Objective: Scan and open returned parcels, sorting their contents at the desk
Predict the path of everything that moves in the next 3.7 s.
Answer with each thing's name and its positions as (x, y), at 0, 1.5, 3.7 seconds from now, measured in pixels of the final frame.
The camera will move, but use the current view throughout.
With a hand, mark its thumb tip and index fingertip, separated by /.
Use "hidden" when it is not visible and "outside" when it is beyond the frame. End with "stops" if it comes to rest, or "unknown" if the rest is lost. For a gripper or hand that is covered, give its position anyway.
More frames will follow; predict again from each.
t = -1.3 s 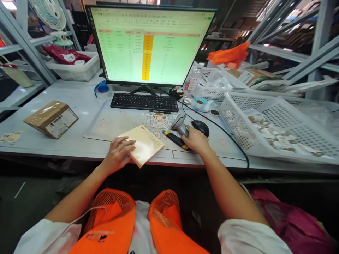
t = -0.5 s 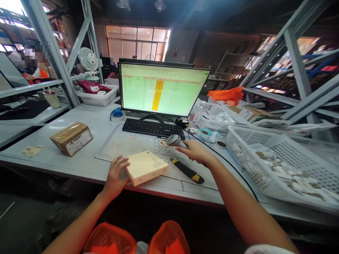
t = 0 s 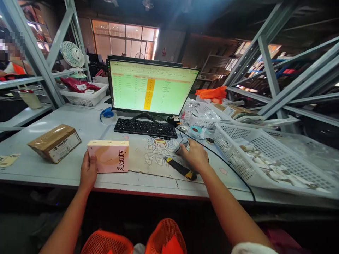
cream and pink product box: (109, 156) (176, 186) hidden
gray barcode scanner: (183, 147) (189, 156) (189, 156)
black computer mouse: (205, 161) (205, 161) (200, 151)
left hand: (94, 154)/(93, 147) (165, 219)/(170, 204) unknown
right hand: (181, 144)/(186, 139) (183, 194)/(174, 186) (197, 152)/(197, 145)

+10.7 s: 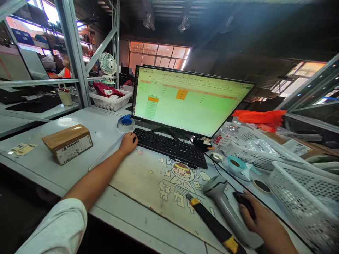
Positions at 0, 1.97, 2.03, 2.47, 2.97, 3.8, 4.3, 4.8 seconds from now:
left hand: (136, 139)/(137, 140) (161, 150)/(172, 143) (151, 138)/(157, 135) (134, 139)/(136, 137) stops

